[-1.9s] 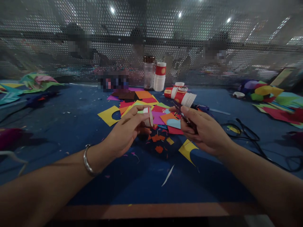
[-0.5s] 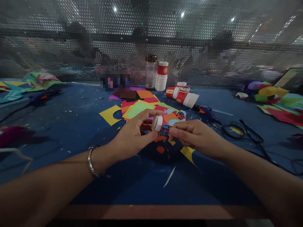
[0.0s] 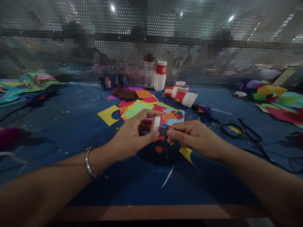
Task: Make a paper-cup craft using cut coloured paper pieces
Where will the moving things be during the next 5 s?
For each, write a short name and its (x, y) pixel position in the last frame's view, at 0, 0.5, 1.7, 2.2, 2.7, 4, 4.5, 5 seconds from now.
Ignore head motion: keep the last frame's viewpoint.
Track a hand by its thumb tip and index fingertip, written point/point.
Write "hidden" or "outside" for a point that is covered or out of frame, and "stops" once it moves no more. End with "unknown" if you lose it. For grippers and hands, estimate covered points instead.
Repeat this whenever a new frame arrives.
white cut paper-cup base: (156, 124) (154, 124) (149, 126) (156, 149) (155, 152) (155, 137) (156, 139) (155, 141)
small dark metal snips: (167, 130) (167, 130) (168, 128) (169, 131) (169, 131) (166, 136) (167, 137) (165, 133)
left hand: (163, 134)/(162, 117) (160, 134)/(160, 117) (155, 125)/(159, 126) (164, 151)/(161, 155) (164, 153)/(159, 158) (160, 141)/(159, 149) (163, 145)/(160, 151) (164, 145)/(161, 149)
right hand: (163, 133)/(171, 147) (164, 132)/(173, 144) (164, 130)/(176, 142) (159, 141)/(165, 141) (158, 143)/(164, 143) (161, 142)/(170, 144) (162, 145)/(173, 149) (163, 136)/(175, 145)

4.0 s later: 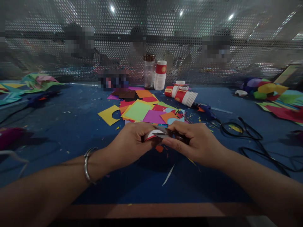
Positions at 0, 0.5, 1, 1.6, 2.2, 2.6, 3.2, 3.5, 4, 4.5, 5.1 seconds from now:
white cut paper-cup base: (156, 136) (156, 138) (155, 140) (152, 130) (152, 128) (161, 145) (163, 144) (161, 142) (160, 129) (159, 122) (154, 127)
small dark metal snips: (166, 135) (168, 136) (166, 132) (167, 124) (167, 120) (167, 120) (167, 119) (168, 119) (172, 113) (172, 114) (168, 127)
left hand: (160, 139)/(159, 148) (163, 144)/(161, 149) (164, 143)/(161, 147) (163, 133)/(158, 132) (155, 122)/(160, 124) (155, 124)/(163, 118) (166, 143)/(155, 128) (165, 150)/(160, 140) (161, 139)/(160, 120) (160, 132)/(160, 115) (165, 130)/(164, 120)
right hand: (161, 141)/(170, 143) (162, 143)/(173, 148) (163, 134)/(175, 143) (163, 126)/(171, 137) (166, 122)/(177, 136) (166, 123)/(176, 136) (165, 122)/(173, 133) (163, 122)/(171, 133) (169, 115)/(175, 126) (169, 117)/(173, 128) (162, 130)/(166, 135)

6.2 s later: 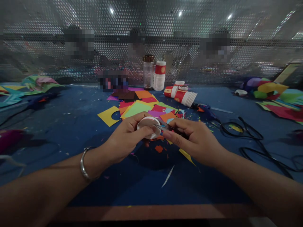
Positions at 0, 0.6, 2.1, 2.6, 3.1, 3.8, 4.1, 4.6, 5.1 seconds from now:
white cut paper-cup base: (149, 127) (152, 132) (155, 129) (159, 136) (163, 130) (152, 122) (153, 123) stops
small dark metal snips: (166, 128) (168, 129) (166, 120) (170, 121) (176, 117) (164, 129) stops
left hand: (158, 129)/(157, 128) (162, 132)/(161, 131) (161, 129)/(156, 119) (163, 135)/(159, 121) (169, 142)/(164, 123) (157, 136)/(155, 115) (153, 137)/(156, 116) stops
right hand: (162, 132)/(169, 140) (162, 135)/(169, 139) (163, 123)/(170, 133) (161, 129)/(168, 132) (164, 125)/(171, 130) (159, 135)/(168, 143) (159, 134)/(170, 143) (160, 135)/(170, 146) (161, 136)/(173, 146)

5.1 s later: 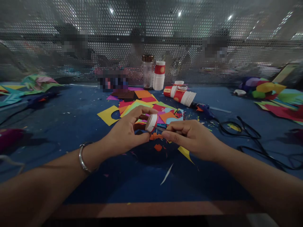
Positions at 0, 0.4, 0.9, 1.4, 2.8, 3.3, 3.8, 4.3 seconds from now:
white cut paper-cup base: (152, 123) (152, 123) (151, 121) (152, 121) (155, 138) (154, 142) (155, 144) (153, 131)
small dark metal snips: (164, 129) (164, 129) (163, 132) (164, 131) (166, 125) (166, 125) (168, 123) (165, 125)
left hand: (153, 134)/(157, 116) (152, 135)/(156, 117) (153, 134)/(154, 114) (155, 135)/(155, 115) (164, 131)/(157, 148) (160, 140)/(156, 149) (167, 145)/(161, 147) (159, 132)/(158, 134)
right hand: (160, 134)/(172, 144) (161, 134)/(172, 144) (158, 138)/(170, 146) (159, 136)/(170, 146) (162, 135)/(167, 137) (158, 138)/(168, 142) (161, 134)/(170, 141) (162, 129)/(169, 138)

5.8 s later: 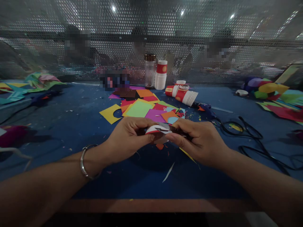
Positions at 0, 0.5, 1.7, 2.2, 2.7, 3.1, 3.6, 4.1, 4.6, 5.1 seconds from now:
white cut paper-cup base: (158, 132) (158, 135) (154, 145) (153, 146) (151, 151) stops
small dark metal snips: (170, 129) (170, 128) (177, 114) (177, 125) (178, 125) (179, 117) (185, 113) (181, 116) stops
purple paper square: (155, 116) (155, 116) (155, 116) (155, 116) (155, 116) (155, 116) (155, 116) (155, 116) (154, 116) (159, 101)
left hand: (164, 139)/(166, 136) (163, 137)/(162, 139) (154, 134)/(155, 135) (160, 152)/(154, 143) (149, 126)/(153, 115) (149, 122)/(150, 120) (137, 110)/(141, 109) (140, 111)/(144, 110) (150, 118)/(157, 111) (155, 98)/(155, 96)
right hand: (164, 136)/(176, 141) (164, 133)/(179, 141) (170, 113)/(178, 126) (167, 127)/(181, 132) (168, 127)/(180, 131) (170, 120)/(183, 125) (175, 115)/(185, 120) (172, 119)/(184, 123) stops

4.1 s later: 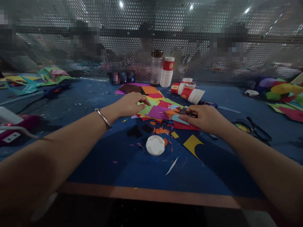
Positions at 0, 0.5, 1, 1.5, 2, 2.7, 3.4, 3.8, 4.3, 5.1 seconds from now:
small dark metal snips: (187, 113) (187, 113) (188, 111) (187, 103) (190, 102) (187, 106) (188, 106) stops
purple paper square: (158, 112) (159, 112) (165, 97) (167, 93) (167, 99) (166, 97) (165, 96) (165, 96) (166, 96) (168, 99)
left hand: (145, 106)/(149, 107) (155, 115)/(162, 108) (161, 94)/(161, 92) (159, 96)/(157, 92) (170, 105)/(173, 104) (169, 100)/(172, 101) (169, 100)/(171, 101) (170, 101)/(171, 102) (171, 103)/(173, 102) (176, 105)/(176, 104)
right hand: (177, 116)/(189, 120) (177, 116)/(191, 120) (178, 114)/(191, 119) (180, 106)/(187, 114) (181, 106)/(186, 112) (179, 106)/(184, 119) (180, 106)/(185, 119) (180, 107)/(188, 121) (182, 107)/(192, 123) (183, 107)/(195, 124)

